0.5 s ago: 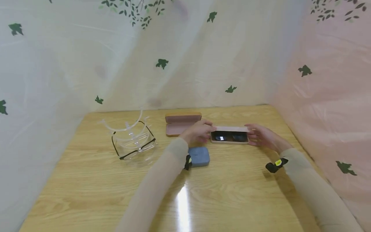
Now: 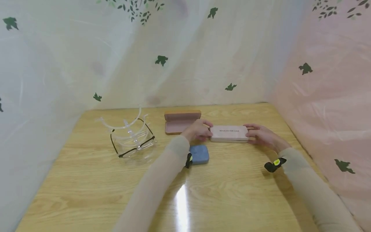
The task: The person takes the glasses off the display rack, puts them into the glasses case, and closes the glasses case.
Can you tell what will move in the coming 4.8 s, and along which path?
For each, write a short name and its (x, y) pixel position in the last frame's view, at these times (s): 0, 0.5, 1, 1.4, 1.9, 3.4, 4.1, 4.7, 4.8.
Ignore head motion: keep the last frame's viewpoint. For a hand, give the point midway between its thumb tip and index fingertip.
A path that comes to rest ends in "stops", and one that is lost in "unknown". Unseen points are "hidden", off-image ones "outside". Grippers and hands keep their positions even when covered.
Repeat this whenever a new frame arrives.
left hand: (214, 132) (214, 128) (216, 121) (183, 124) (115, 136) (122, 148) (124, 149) (121, 151) (122, 155)
right hand: (245, 130) (245, 129) (232, 121) (208, 122) (180, 128) (153, 140) stops

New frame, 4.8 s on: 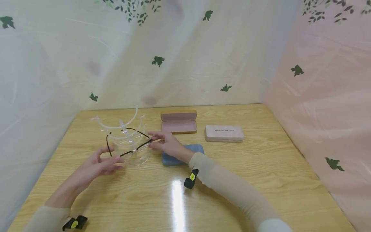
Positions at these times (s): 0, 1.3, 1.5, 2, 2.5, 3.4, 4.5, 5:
black-framed clear eyeglasses: (132, 149) (166, 151) (174, 147) (183, 141) stops
left hand: (117, 154) (152, 160) (160, 152) (170, 141) (170, 141) (167, 133) (170, 138) (171, 139)
right hand: (150, 139) (183, 142) (190, 139) (200, 136) (198, 136) (196, 136) stops

